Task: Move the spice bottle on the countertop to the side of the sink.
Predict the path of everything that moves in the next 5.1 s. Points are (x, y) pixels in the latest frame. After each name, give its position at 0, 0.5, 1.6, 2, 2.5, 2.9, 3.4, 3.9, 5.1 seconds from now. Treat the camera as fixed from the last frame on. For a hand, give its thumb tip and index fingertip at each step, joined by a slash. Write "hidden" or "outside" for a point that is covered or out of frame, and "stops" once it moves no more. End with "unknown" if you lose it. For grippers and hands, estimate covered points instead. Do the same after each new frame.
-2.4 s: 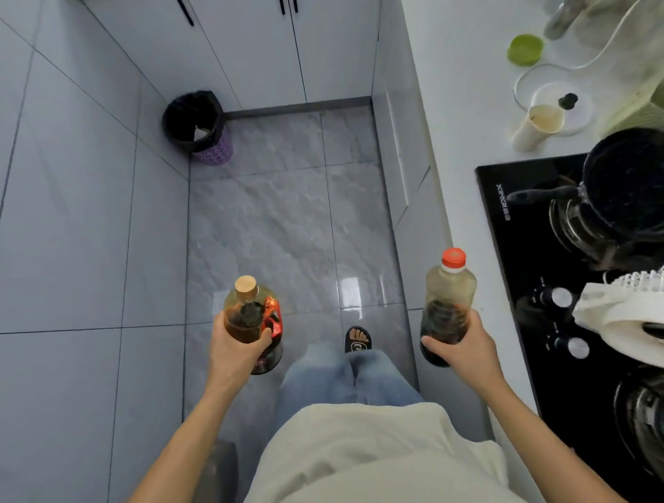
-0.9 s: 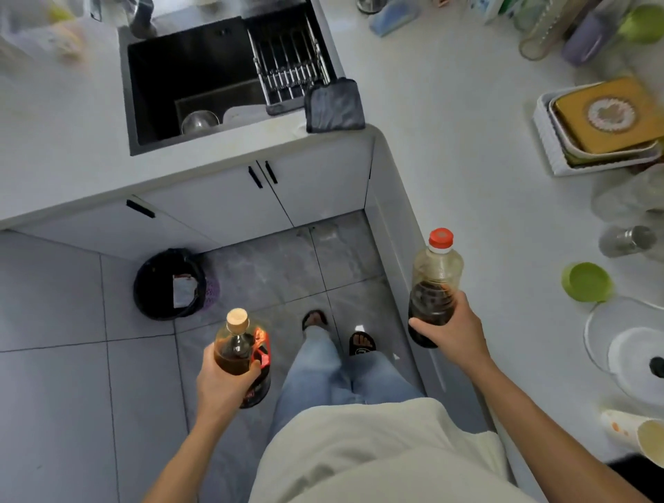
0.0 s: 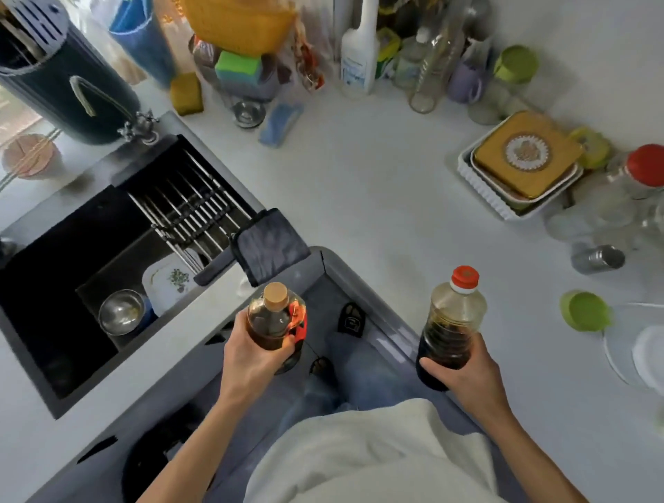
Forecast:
dark sauce bottle with tan cap and red handle: (276, 324) (326, 181) (355, 103) (349, 105) (349, 105) (349, 105) hidden hidden hidden
clear bottle of dark sauce with red cap: (451, 328) (425, 177) (404, 100) (404, 100) (404, 100) (404, 100) hidden hidden hidden
left hand: (296, 342)/(270, 305) (350, 174)/(323, 145) (368, 106)/(341, 73) (318, 222)/(321, 216) (323, 264)/(317, 269) (394, 336)/(384, 340) (438, 426)/(435, 428) outside outside
right hand: (422, 363)/(448, 332) (394, 203)/(424, 176) (386, 141)/(420, 116) (415, 242)/(412, 235) (415, 356)/(413, 354) outside/(352, 497) outside outside outside

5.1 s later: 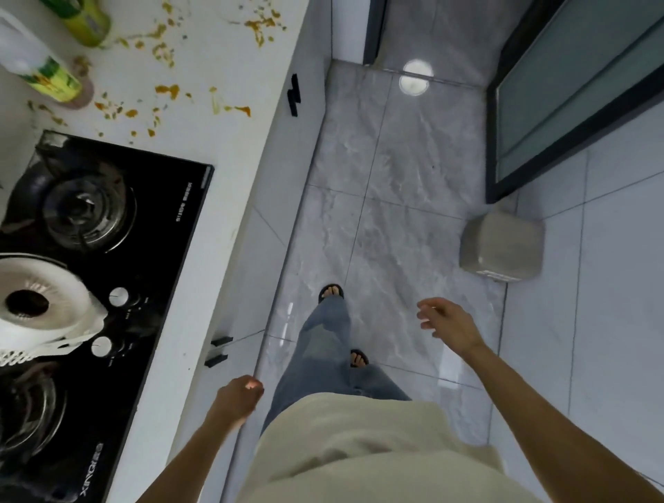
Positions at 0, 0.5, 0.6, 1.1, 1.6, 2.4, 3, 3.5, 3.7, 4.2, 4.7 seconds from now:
white plastic jug with red cap: (39, 64) (39, 64) (39, 64) (39, 64) (39, 64) (39, 64) (20, 59) (38, 48) (74, 49) (202, 120) (249, 157)
green and yellow bottle with gold cap: (79, 18) (79, 18) (79, 18) (79, 18) (79, 18) (79, 18) outside outside outside (228, 36) (241, 52)
left hand: (258, 389)/(257, 392) (299, 229)/(297, 239) (305, 208)/(302, 218) (303, 212)/(305, 220) (279, 194)/(288, 192) (116, 75)/(104, 95) (54, 41)/(12, 72) (76, 34)/(39, 59) (109, 29)/(70, 58) (225, 94)/(192, 128) (268, 128)/(244, 161)
right hand: (424, 306)/(419, 308) (453, 279)/(449, 284) (459, 265)/(457, 272) (417, 108)/(414, 115) (341, 67)/(340, 76) (138, 8)/outside (65, 14)/outside outside outside (235, 33)/(222, 21) (259, 44)/(233, 28)

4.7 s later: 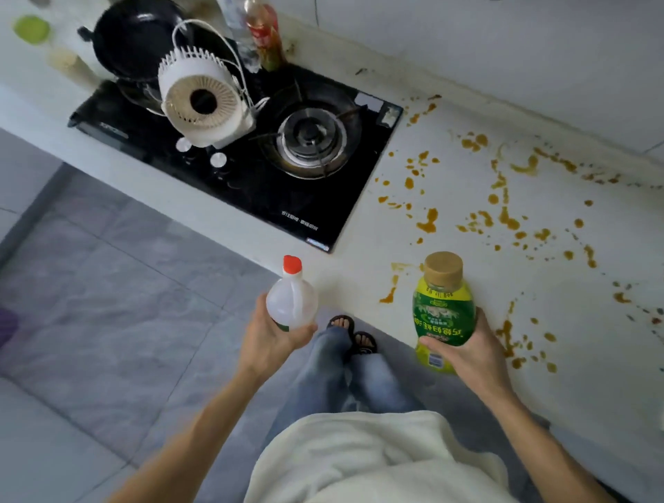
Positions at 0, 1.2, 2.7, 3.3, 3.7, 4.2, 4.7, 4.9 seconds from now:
white plastic jug with red cap: (292, 299) (62, 385) outside outside outside outside outside outside
green and yellow bottle with gold cap: (443, 312) (207, 276) outside outside outside outside outside outside
left hand: (315, 326)/(283, 293) (90, 386)/(55, 389) outside outside outside outside outside outside
right hand: (421, 341)/(454, 313) (195, 308)/(206, 275) outside outside outside outside outside outside

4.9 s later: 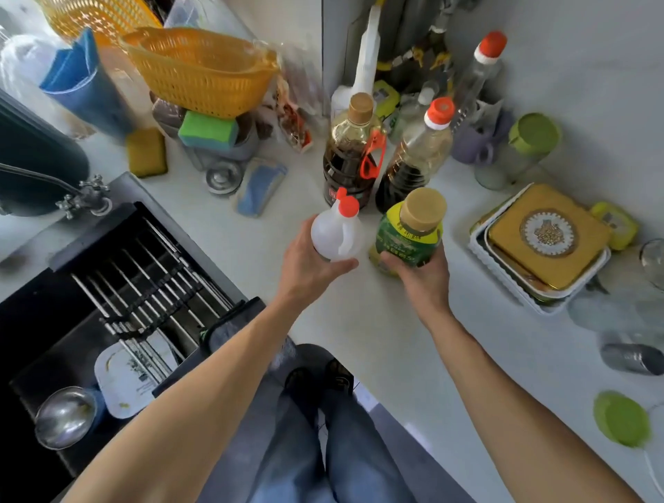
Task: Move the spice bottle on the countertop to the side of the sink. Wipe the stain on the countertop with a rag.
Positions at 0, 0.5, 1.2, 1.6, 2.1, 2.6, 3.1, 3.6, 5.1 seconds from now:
dark gray rag with black trim: (234, 327) (234, 327) (249, 340) (244, 327) (344, 379) outside outside outside outside
left hand: (360, 262)/(327, 218) (310, 292)/(290, 264) (214, 412)/(191, 386) (213, 416)/(191, 386) (244, 441)/(256, 433) (277, 433)/(282, 439) outside outside outside
right hand: (381, 254)/(414, 227) (371, 321)/(391, 289) (210, 400)/(224, 333) (235, 358)/(230, 337) (347, 398)/(360, 407) outside outside outside outside

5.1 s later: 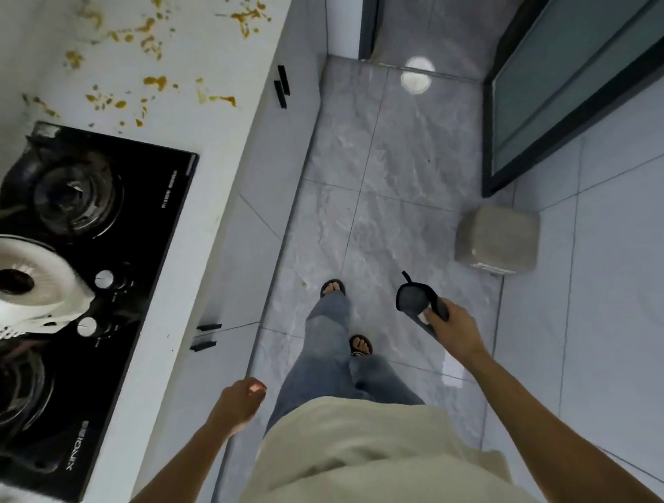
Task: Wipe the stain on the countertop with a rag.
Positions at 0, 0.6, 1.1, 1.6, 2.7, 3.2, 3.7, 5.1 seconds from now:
dark gray rag with black trim: (419, 304) (439, 231) (402, 114) (265, 45) (226, 85) (198, 76) (131, 92) (180, 75)
left hand: (259, 391)/(260, 394) (296, 214)/(294, 222) (292, 197)/(300, 203) (264, 190)/(270, 192) (237, 134)/(206, 133) (238, 135)/(207, 137) (239, 136)/(209, 137) (244, 138)/(209, 137)
right hand: (429, 311)/(430, 320) (446, 237)/(459, 244) (413, 118)/(419, 122) (278, 49)/(277, 48) (235, 112)/(212, 97) (204, 101)/(182, 89) (131, 112)/(111, 106) (183, 99)/(164, 89)

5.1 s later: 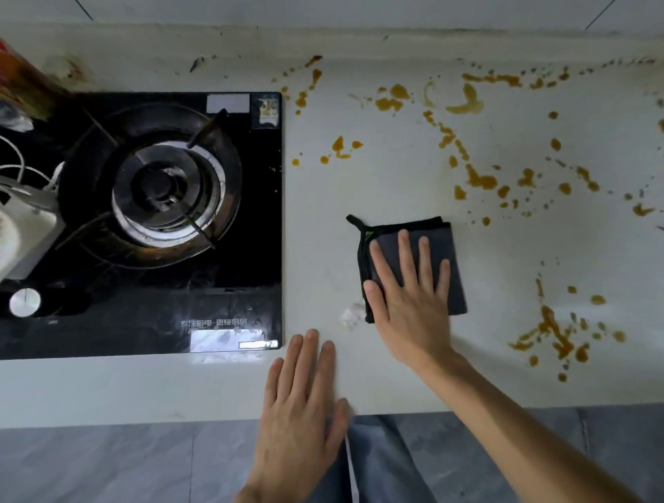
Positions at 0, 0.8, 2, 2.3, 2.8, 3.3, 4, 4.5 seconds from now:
dark gray rag with black trim: (412, 269) (337, 164) (327, 107) (324, 87) (337, 94) (427, 162) (493, 182) (508, 222)
left hand: (338, 402)/(324, 345) (309, 259)/(289, 218) (313, 264)/(290, 222) stops
right hand: (375, 283)/(384, 246) (297, 182)/(297, 147) (298, 117)/(294, 87) (297, 93)/(292, 66) (305, 105)/(305, 77) (396, 168)/(403, 135) (460, 178)/(474, 148) (471, 221)/(483, 189)

